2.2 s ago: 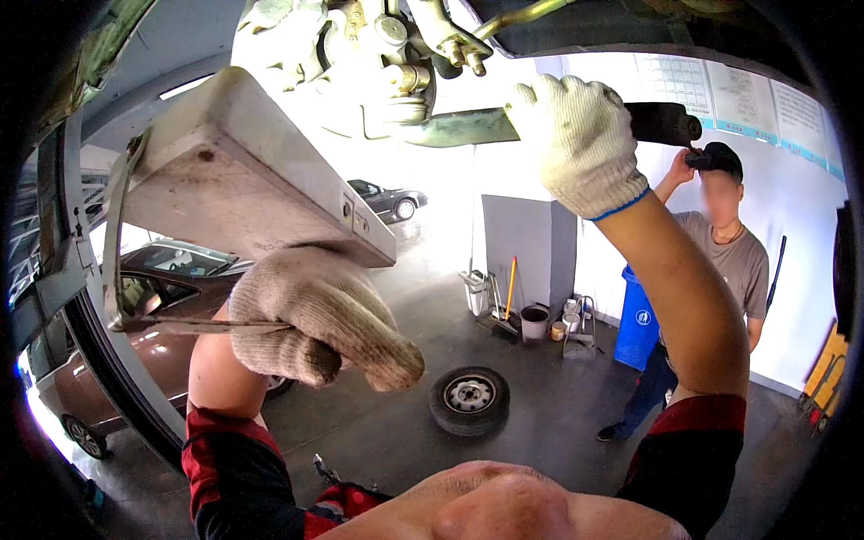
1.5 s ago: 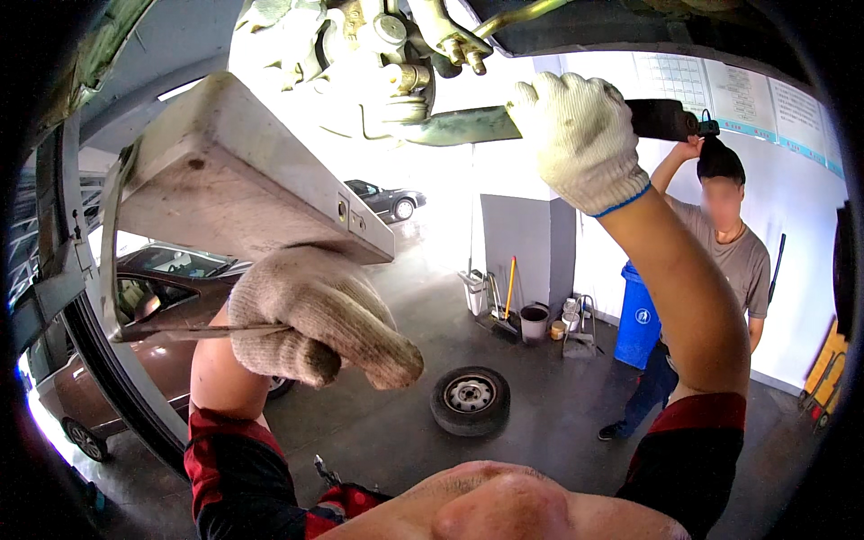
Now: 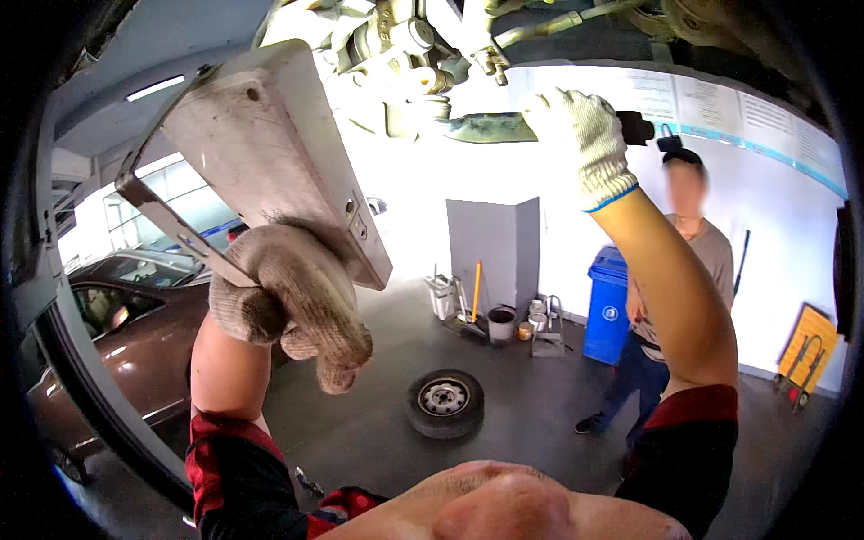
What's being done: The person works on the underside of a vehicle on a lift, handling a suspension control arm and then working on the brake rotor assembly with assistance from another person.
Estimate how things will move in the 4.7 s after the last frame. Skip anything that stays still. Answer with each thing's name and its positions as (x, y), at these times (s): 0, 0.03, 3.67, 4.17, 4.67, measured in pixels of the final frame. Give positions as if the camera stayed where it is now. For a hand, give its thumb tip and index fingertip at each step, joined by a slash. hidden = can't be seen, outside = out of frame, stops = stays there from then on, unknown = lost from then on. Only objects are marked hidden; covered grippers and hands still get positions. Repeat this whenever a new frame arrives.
white rectangular work light: (277, 162) (273, 162) (295, 527) outside outside
black suspension control arm: (516, 127) (520, 126) hidden hidden (606, 322)
left hand: (232, 324)/(336, 372) (232, 313)/(333, 367) (323, 535)/(319, 538) outside outside

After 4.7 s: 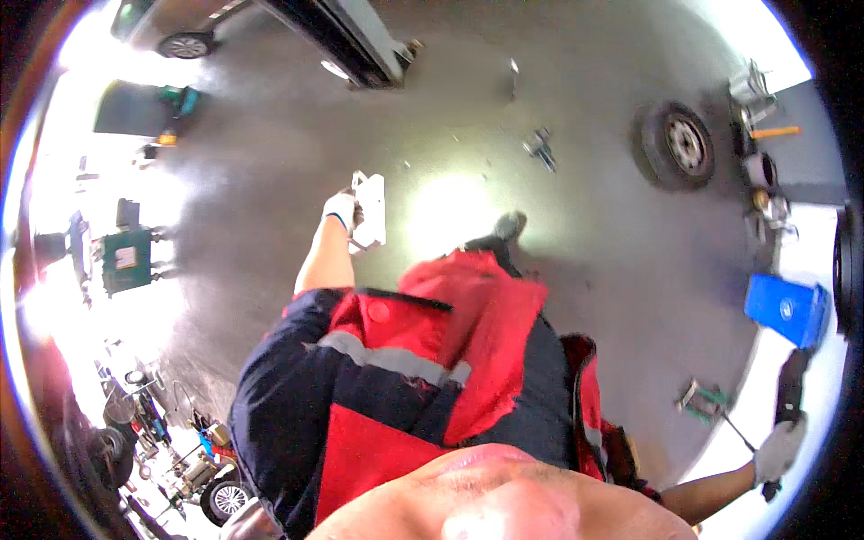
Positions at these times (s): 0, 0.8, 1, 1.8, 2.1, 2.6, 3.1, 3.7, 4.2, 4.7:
white rectangular work light: (369, 212) (135, 1) hidden hidden hidden hidden (240, 1) (291, 64) (312, 82) (431, 43)
black suspension control arm: (788, 405) (540, 304) (521, 266) (442, 279) (417, 283) (388, 284) (354, 286) (342, 293) (374, 258) (349, 243)
right hand: (777, 410)/(789, 399) (529, 314)/(530, 318) (520, 275)/(520, 277) (397, 303)/(400, 305) (408, 287)/(407, 289) (377, 281)/(380, 283) (340, 296)/(347, 297) (338, 302)/(343, 304) (374, 266)/(381, 271) (342, 255)/(348, 259)

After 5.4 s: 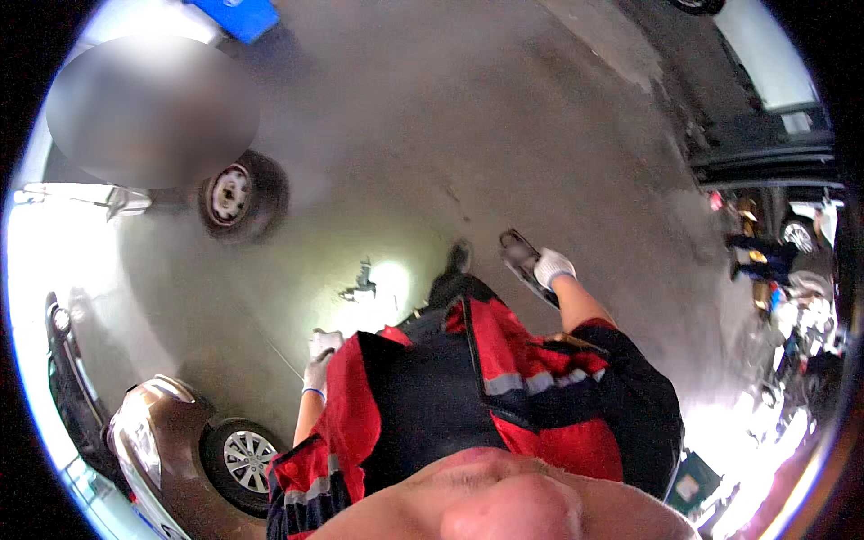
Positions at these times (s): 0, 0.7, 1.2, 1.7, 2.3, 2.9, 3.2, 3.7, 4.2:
white rectangular work light: (325, 348) (306, 290) (322, 199) (423, 127) (529, 197) (430, 194) (389, 224) (416, 161) (328, 125)
black suspension control arm: (529, 266) (466, 171) (369, 86) (355, 138) (489, 178) (428, 78) (547, 14) hidden hidden
left hand: (334, 350)/(337, 346) (308, 292)/(310, 283) (325, 202)/(318, 190) (410, 101)/(387, 136) (499, 153)/(494, 172) (435, 60)/(441, 83) (518, 8)/(535, 25) unknown
right hand: (537, 262)/(542, 259) (471, 162)/(472, 154) (372, 76)/(371, 75) (350, 119)/(338, 126) (472, 134)/(467, 178) (433, 135)/(442, 161) (360, 208)/(383, 240) (381, 166)/(402, 182) (278, 120)/(339, 150)

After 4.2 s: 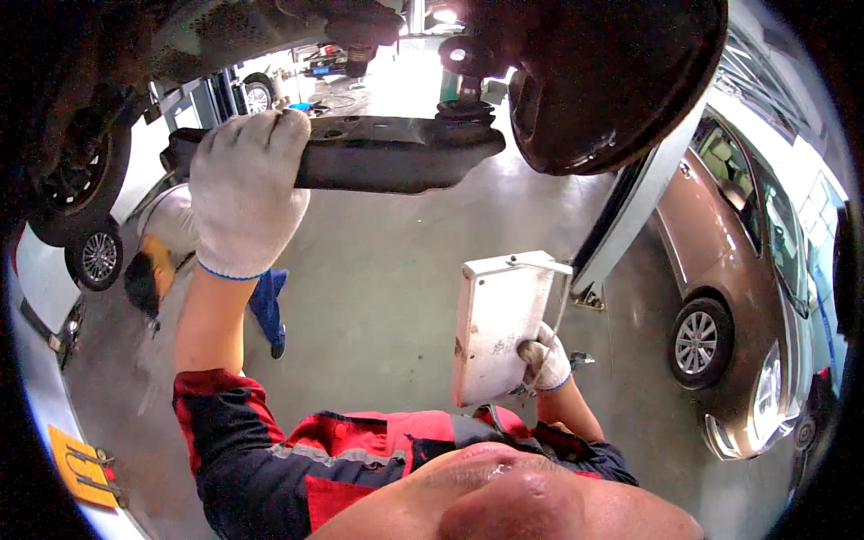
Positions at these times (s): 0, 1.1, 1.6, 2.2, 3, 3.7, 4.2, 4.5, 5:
white rectangular work light: (502, 328) (603, 269) (607, 260) (598, 262) (601, 259) (591, 255) (584, 248) (593, 251) (586, 245)
black suspension control arm: (344, 153) (371, 136) stops
left hand: (286, 162)/(300, 120) (318, 136)/(331, 82) (312, 134)/(331, 82) (319, 134)/(334, 90) (323, 136)/(339, 86) (320, 127)/(335, 88) (318, 138)/(332, 88) stops
right hand: (519, 349)/(506, 319) (631, 316)/(622, 288) (633, 310)/(620, 275) (631, 310)/(618, 273) (623, 323)/(619, 272) (610, 324)/(606, 256) (608, 324)/(606, 254) (621, 317)/(613, 264) (604, 323)/(599, 250)

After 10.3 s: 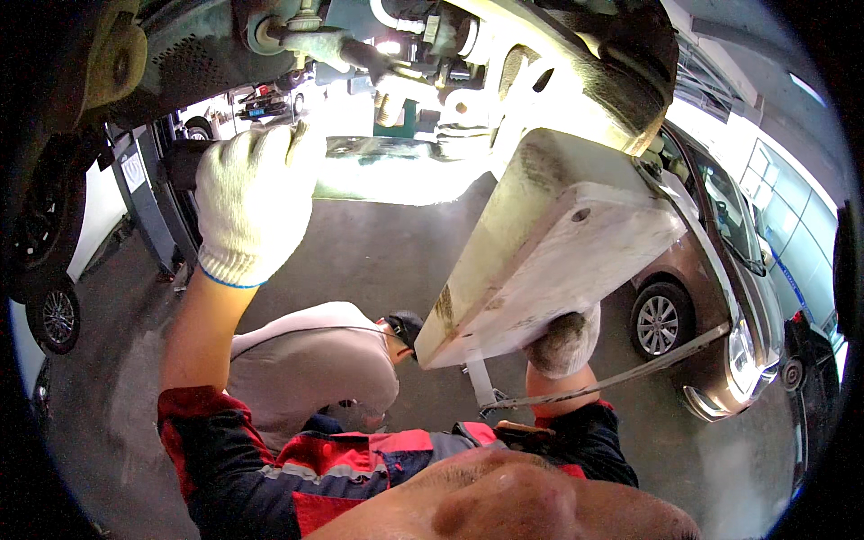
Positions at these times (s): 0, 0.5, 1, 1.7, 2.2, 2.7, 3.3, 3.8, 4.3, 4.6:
black suspension control arm: (337, 169) (338, 171) (342, 173) (342, 176) (338, 174) (334, 175) (326, 190) (330, 197) stops
left hand: (288, 175)/(306, 125) (286, 173)/(306, 124) (289, 176)/(305, 129) (295, 174)/(309, 127) (287, 180)/(305, 131) (280, 178)/(298, 130) (274, 196)/(285, 143) (276, 201)/(293, 148) stops
right hand: (568, 310)/(550, 257) (557, 298)/(545, 253) (562, 306)/(548, 250) (561, 303)/(546, 254) (571, 316)/(560, 257) (558, 305)/(550, 257) (572, 305)/(553, 257) (567, 294)/(541, 247) stops

